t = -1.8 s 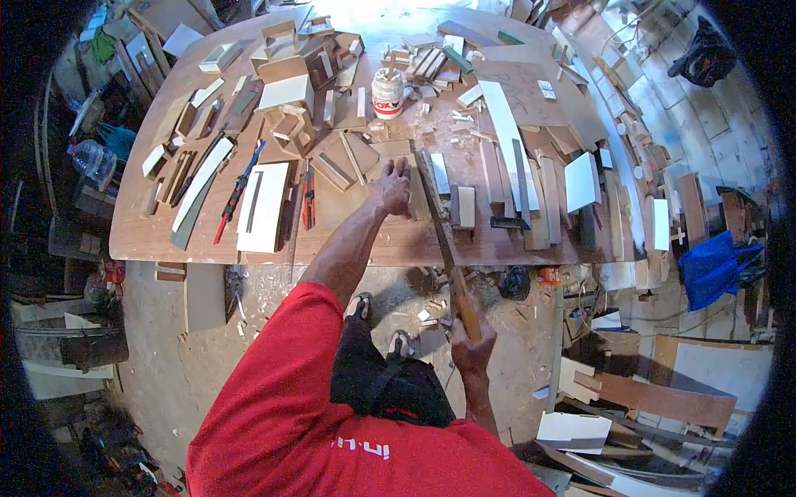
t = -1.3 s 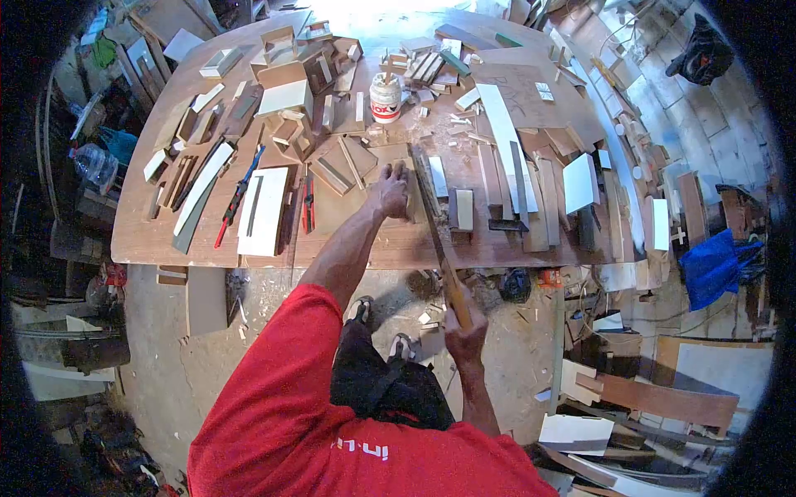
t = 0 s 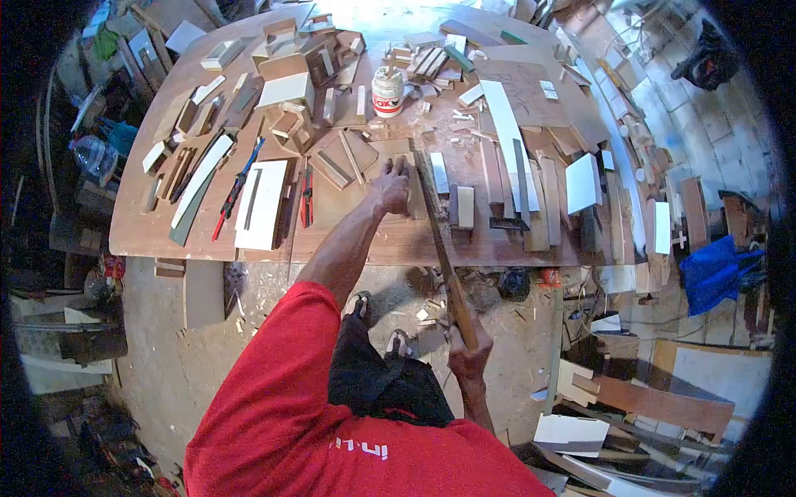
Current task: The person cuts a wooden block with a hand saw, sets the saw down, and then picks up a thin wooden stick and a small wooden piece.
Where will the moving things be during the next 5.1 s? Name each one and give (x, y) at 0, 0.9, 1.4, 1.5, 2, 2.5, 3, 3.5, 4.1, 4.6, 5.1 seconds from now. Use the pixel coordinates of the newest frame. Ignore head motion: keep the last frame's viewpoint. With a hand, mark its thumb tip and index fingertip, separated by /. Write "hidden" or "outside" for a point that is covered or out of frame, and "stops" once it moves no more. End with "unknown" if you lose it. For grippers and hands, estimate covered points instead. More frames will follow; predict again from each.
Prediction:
hand saw with wooden handle: (443, 252) (440, 243) (441, 235) (440, 238) (442, 242) (444, 258) (439, 234) (444, 257) (446, 266) (440, 242) (445, 265)
left hand: (409, 218)/(400, 186) (407, 219)/(403, 185) (406, 220)/(403, 185) (399, 220)/(402, 181) (408, 220)/(405, 173) (407, 219)/(402, 187) (403, 222)/(400, 190) (401, 218)/(405, 173) (390, 217)/(410, 176) (402, 218)/(406, 172) (405, 219)/(398, 184)
right hand: (455, 327)/(463, 302) (453, 317)/(463, 293) (457, 308)/(464, 285) (452, 309)/(461, 286) (457, 317)/(464, 295) (459, 332)/(468, 311) (453, 316)/(459, 300) (459, 328)/(461, 320) (457, 338)/(466, 319) (453, 322)/(459, 303) (460, 341)/(468, 319)

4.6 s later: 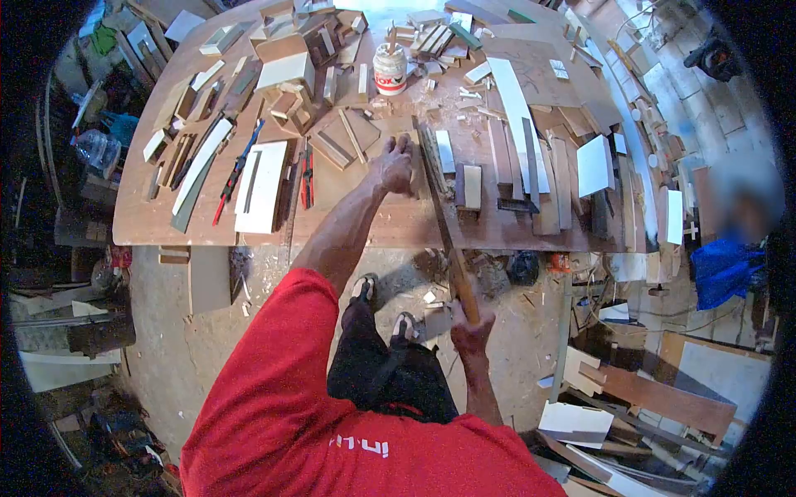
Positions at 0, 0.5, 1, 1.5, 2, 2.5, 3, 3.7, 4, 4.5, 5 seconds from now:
hand saw with wooden handle: (445, 224) (450, 248) (445, 233) (448, 240) (450, 249) (444, 228) (452, 259) (447, 251) (445, 242) (451, 264) (442, 232)
left hand: (407, 199)/(411, 151) (409, 199)/(402, 163) (412, 196)/(401, 164) (417, 197)/(405, 154) (415, 197)/(406, 153) (413, 193)/(407, 159) (408, 199)/(406, 166) (407, 197)/(413, 147) (414, 199)/(406, 155) stops
right hand: (458, 308)/(465, 288) (464, 328)/(473, 305) (461, 315)/(470, 291) (464, 317)/(472, 295) (464, 328)/(469, 310) (461, 313)/(462, 297) (464, 335)/(474, 314) (459, 327)/(470, 305) (458, 324)/(464, 310) (466, 344)/(470, 328) (459, 320)/(466, 299)

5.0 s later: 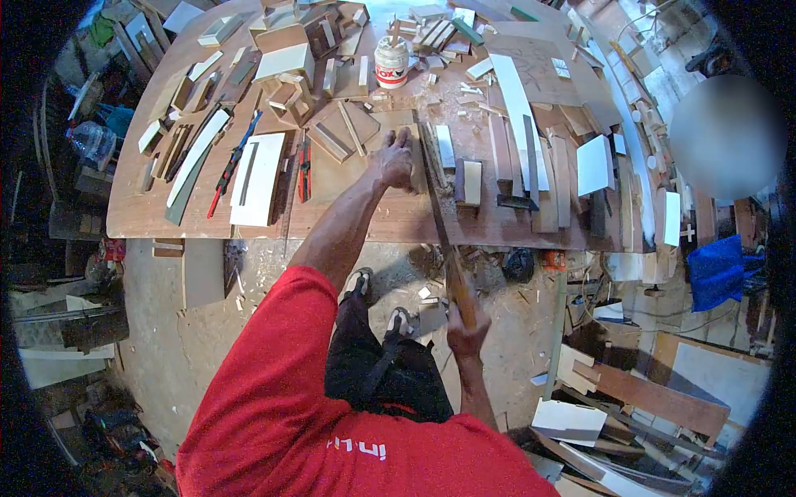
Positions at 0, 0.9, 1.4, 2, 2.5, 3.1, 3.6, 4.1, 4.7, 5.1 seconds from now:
hand saw with wooden handle: (442, 227) (442, 239) (450, 267) (438, 218) (459, 236) (487, 195) (482, 154) (486, 143) (495, 129) (495, 133)
flat rectangular wooden block: (415, 162) (415, 162) (415, 162) (415, 162) (415, 162) (412, 153) (405, 134) stops
thin wooden stick: hidden hidden hidden hidden (431, 154) (431, 154) (431, 154) (431, 154) (440, 136) (438, 128)
left hand: (414, 189)/(405, 147) (412, 192)/(404, 148) (402, 193)/(411, 148) (409, 194)/(408, 139) (408, 194)/(409, 142) (425, 171)/(405, 121) (403, 132)/(397, 116) (429, 149)/(438, 147) (433, 152)/(441, 148) (415, 141)/(418, 135)
right hand: (458, 317)/(465, 296) (453, 320)/(462, 300) (459, 347)/(467, 326) (445, 293)/(451, 280) (460, 314)/(473, 294) (481, 272)/(482, 275) (475, 224)/(492, 196) (479, 211)/(497, 183) (486, 192)/(500, 169) (482, 198)/(492, 173)

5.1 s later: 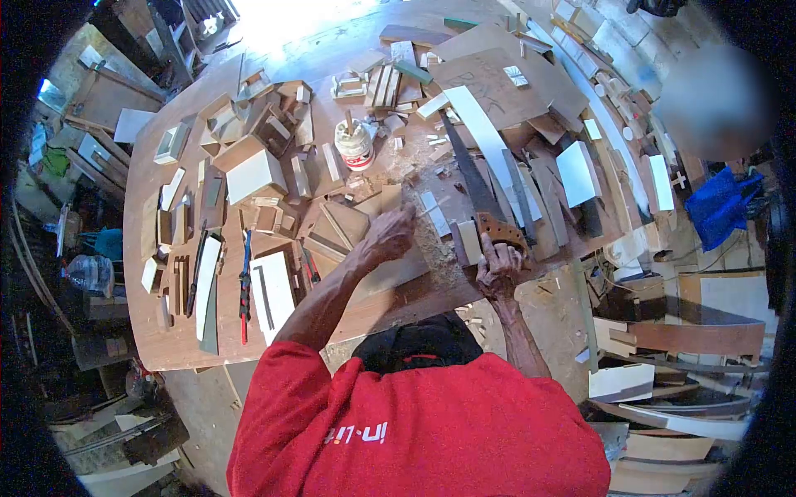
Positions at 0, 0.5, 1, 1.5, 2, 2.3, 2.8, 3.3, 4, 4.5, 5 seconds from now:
flat rectangular wooden block: (391, 207) (391, 207) (391, 207) (391, 207) (391, 207) (391, 207) (395, 225) (378, 234) (363, 254) (363, 257) (403, 177)
thin wooden stick: (424, 212) (403, 230) (406, 227) (363, 232) (342, 231) stops
thin wooden stick: (433, 234) (433, 234) (433, 234) (433, 234) (425, 232) (424, 233) (431, 231) (450, 228) (439, 243) (435, 242) (442, 251)
left hand: (407, 230)/(408, 222) (398, 250)/(400, 255) (399, 250)/(395, 238) (364, 256)/(358, 238) (342, 244)/(331, 242) (349, 251)/(339, 240) (391, 253)/(391, 224) (391, 244)/(388, 215) (370, 277)/(353, 251) (353, 281)/(346, 249) (390, 190)/(376, 163)
right hand: (483, 258)/(486, 234) (457, 262)/(467, 250) (454, 269)/(464, 255) (430, 253)/(435, 240) (435, 250)/(441, 244) (431, 245)/(438, 240) (452, 254)/(459, 248) (466, 239)/(471, 236) (451, 258)/(454, 258) (443, 259)/(444, 259) (455, 260)/(454, 262)

